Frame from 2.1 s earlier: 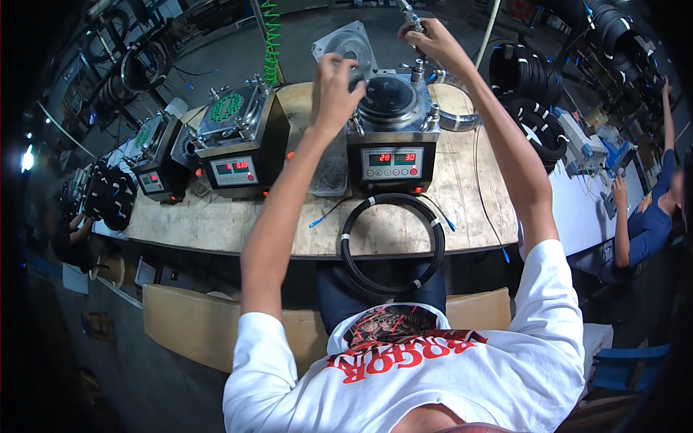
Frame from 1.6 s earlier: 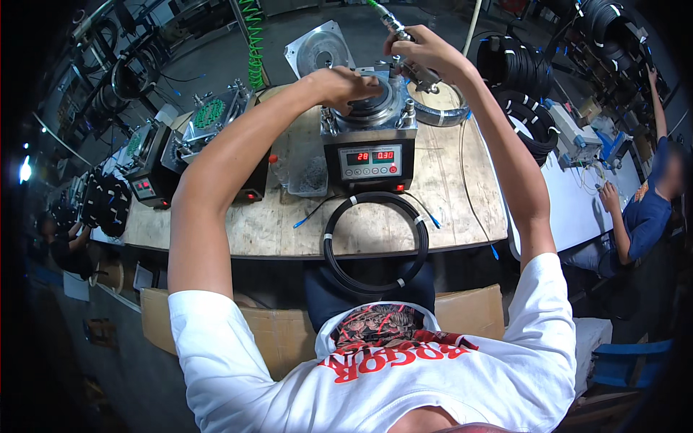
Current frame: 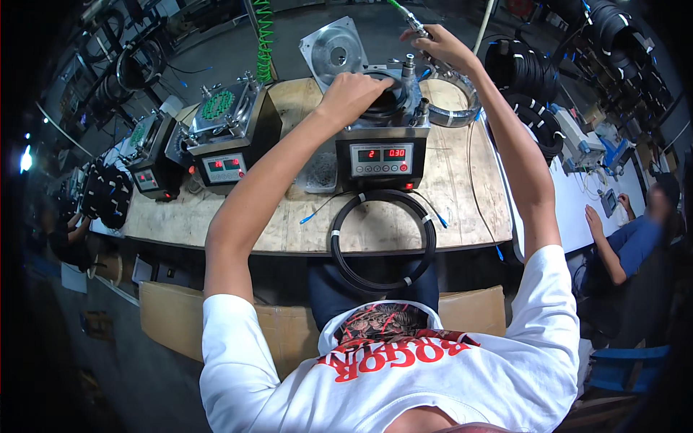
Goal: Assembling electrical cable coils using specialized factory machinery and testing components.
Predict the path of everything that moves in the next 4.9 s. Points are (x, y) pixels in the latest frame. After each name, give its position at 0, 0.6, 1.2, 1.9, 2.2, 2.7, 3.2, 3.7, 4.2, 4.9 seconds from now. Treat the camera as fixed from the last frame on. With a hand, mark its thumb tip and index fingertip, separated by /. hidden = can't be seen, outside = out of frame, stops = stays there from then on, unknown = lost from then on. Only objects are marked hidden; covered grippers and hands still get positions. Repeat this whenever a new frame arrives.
metal air blow gun with green hose: (428, 43) (426, 47) (353, 35) (250, 32) (257, 61) (247, 69) hidden hidden hidden hidden
clear plastic bottle with orange cap: (281, 165) (281, 165) (281, 165) (281, 165) (281, 165) (281, 165) (281, 165) (286, 164) (358, 51) (390, 82)
left hand: (375, 91)/(389, 79) (380, 104)/(381, 89) outside outside (257, 30)/(259, 37) (254, 42)/(253, 52) (278, 118)/(264, 97) (299, 159)/(286, 146) (365, 59)/(348, 43) (342, 88)/(326, 67)
right hand: (413, 44)/(401, 41) (410, 46)/(398, 43) (351, 44)/(339, 38) (415, 89)/(404, 67) (418, 89)/(404, 67) (421, 90)/(407, 69) (418, 82)/(405, 60) (414, 87)/(402, 65) (367, 75)/(373, 48) (399, 76)/(396, 74)

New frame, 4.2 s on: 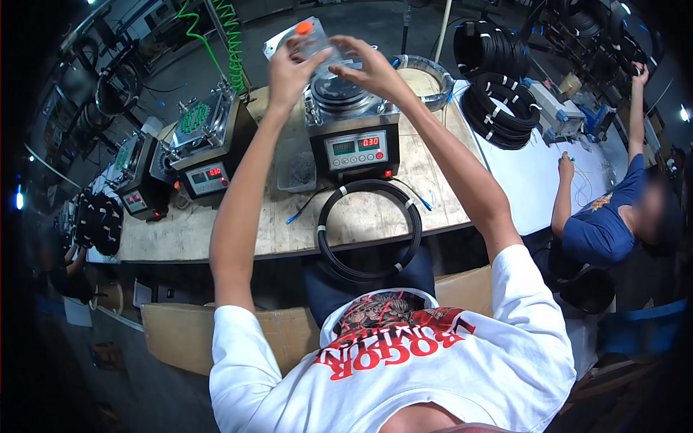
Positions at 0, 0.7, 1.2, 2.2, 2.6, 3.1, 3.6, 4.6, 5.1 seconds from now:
square metal polishing fixture plate with blue ring: (286, 47) (286, 47) (286, 47) (286, 47) (286, 47) (286, 47) (286, 47) (343, 52) (349, 74)
clear plastic bottle with orange cap: (315, 47) (353, 73) (315, 59) (332, 52) (241, 97) (260, 171) (267, 172) stops
left hand: (328, 54)/(312, 42) (313, 86)/(295, 69) (310, 91)/(291, 70) (334, 59)/(325, 52) (261, 86)/(251, 84) (277, 165)/(263, 164) (287, 89)/(272, 81) (316, 65)/(303, 51) (320, 86)/(312, 76)
right hand: (332, 70)/(335, 43) (365, 67)/(362, 65) (327, 58)/(323, 56) (338, 67)/(351, 42) (359, 58)/(357, 45) (370, 55)/(366, 43) (374, 56)/(370, 46) (376, 50)/(376, 41) (377, 72)/(380, 63)

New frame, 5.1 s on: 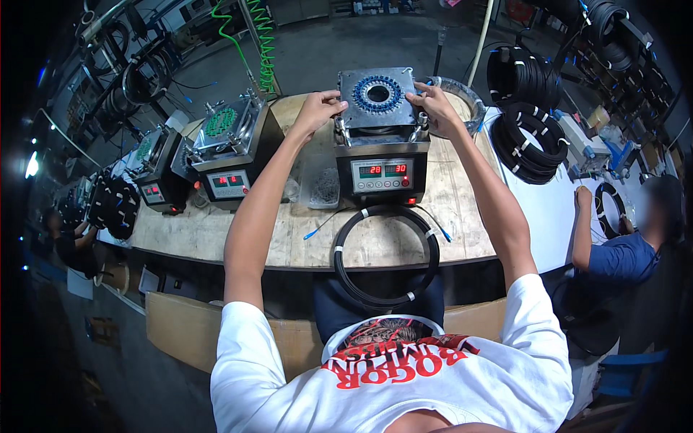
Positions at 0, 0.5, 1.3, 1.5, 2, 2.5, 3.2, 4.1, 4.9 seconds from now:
left hand: (347, 105)/(339, 93) (338, 111)/(332, 95) (366, 94)/(358, 71) (371, 85)/(361, 68) (364, 82)/(356, 69) (309, 176)/(311, 165) (315, 234)/(315, 225) (383, 226)/(381, 222) (380, 208)/(380, 203)
right hand: (406, 96)/(409, 86) (407, 101)/(412, 93) (396, 85)/(398, 76) (391, 75)/(393, 69) (397, 79)/(396, 75) (443, 163)/(437, 159) (440, 221)/(443, 217) (394, 221)/(393, 219) (381, 216)/(376, 215)

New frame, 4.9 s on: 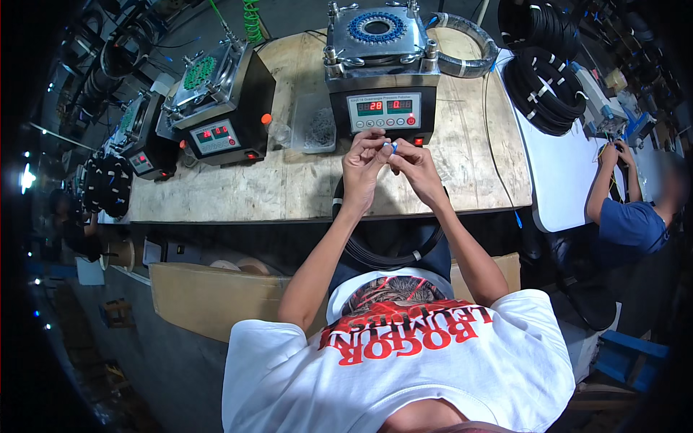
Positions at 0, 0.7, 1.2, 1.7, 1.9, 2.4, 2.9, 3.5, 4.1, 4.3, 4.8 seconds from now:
black cable coil with white tape and blue connectors: (390, 211) (389, 211) (387, 210) (375, 215) (374, 216) (383, 217) (394, 216) (394, 217) (391, 216) stops
left hand: (386, 148)/(386, 143) (381, 141)/(391, 133) (318, 122)/(320, 119) (322, 140)/(328, 128) (319, 136)/(326, 126) (325, 119)/(326, 115) (383, 126)/(387, 112) (389, 136)/(390, 120) (386, 143)/(387, 137) (386, 142)/(387, 134) (385, 139)/(389, 129)
right hand: (387, 158)/(381, 157) (389, 149)/(383, 155) (407, 150)/(397, 153) (411, 149)/(404, 150) (412, 147)/(405, 148) (413, 149)/(404, 151) (407, 158)/(397, 157) (397, 164)/(385, 154) (392, 163)/(386, 163) (392, 164)/(386, 163) (398, 157)/(389, 155)

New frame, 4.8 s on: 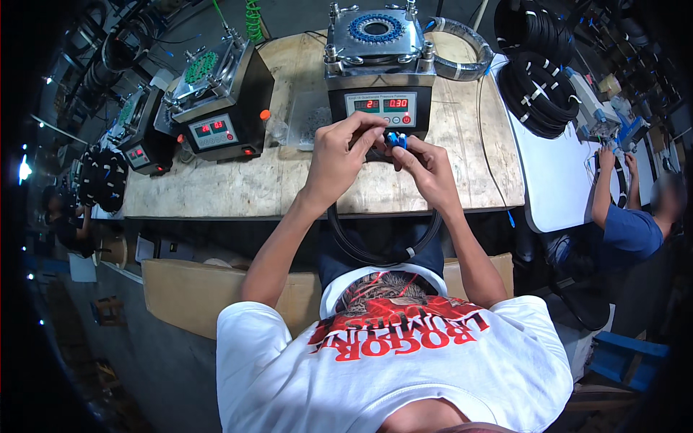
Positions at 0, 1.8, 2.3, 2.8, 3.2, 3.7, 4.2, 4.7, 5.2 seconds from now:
left hand: (382, 134)/(386, 125) (333, 122)/(333, 117) (375, 127)/(378, 116) (376, 131)/(380, 120) (375, 133)/(381, 123) (375, 134)/(384, 124) (379, 125)/(383, 116) (378, 127)/(386, 119) (381, 131)/(388, 125)
right hand: (394, 152)/(386, 150) (403, 141)/(395, 143) (393, 146)/(384, 138) (392, 146)/(384, 139) (390, 146)/(383, 138) (391, 143)/(383, 137) (388, 142)/(379, 140) (383, 148)/(378, 146) (382, 150)/(376, 148)

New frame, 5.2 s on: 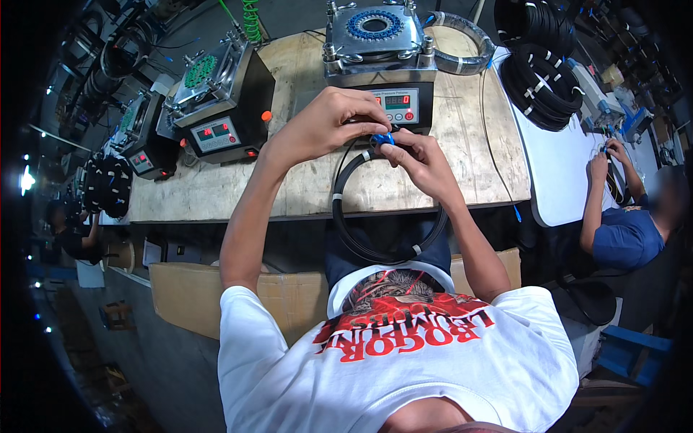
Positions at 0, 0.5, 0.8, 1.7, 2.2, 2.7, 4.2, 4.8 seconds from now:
left hand: (382, 130)/(388, 124) (395, 133)/(400, 123) (394, 123)/(399, 106) (390, 118)/(391, 104) (362, 143)/(363, 128) (341, 160)/(347, 155) (344, 170)/(342, 170) (348, 186)/(347, 171)
right hand: (384, 149)/(378, 146) (388, 144)/(381, 146) (394, 130)/(383, 133) (395, 130)/(384, 134) (398, 172)/(387, 160) (421, 170)/(413, 157) (422, 159)/(421, 152) (428, 182)/(415, 160)

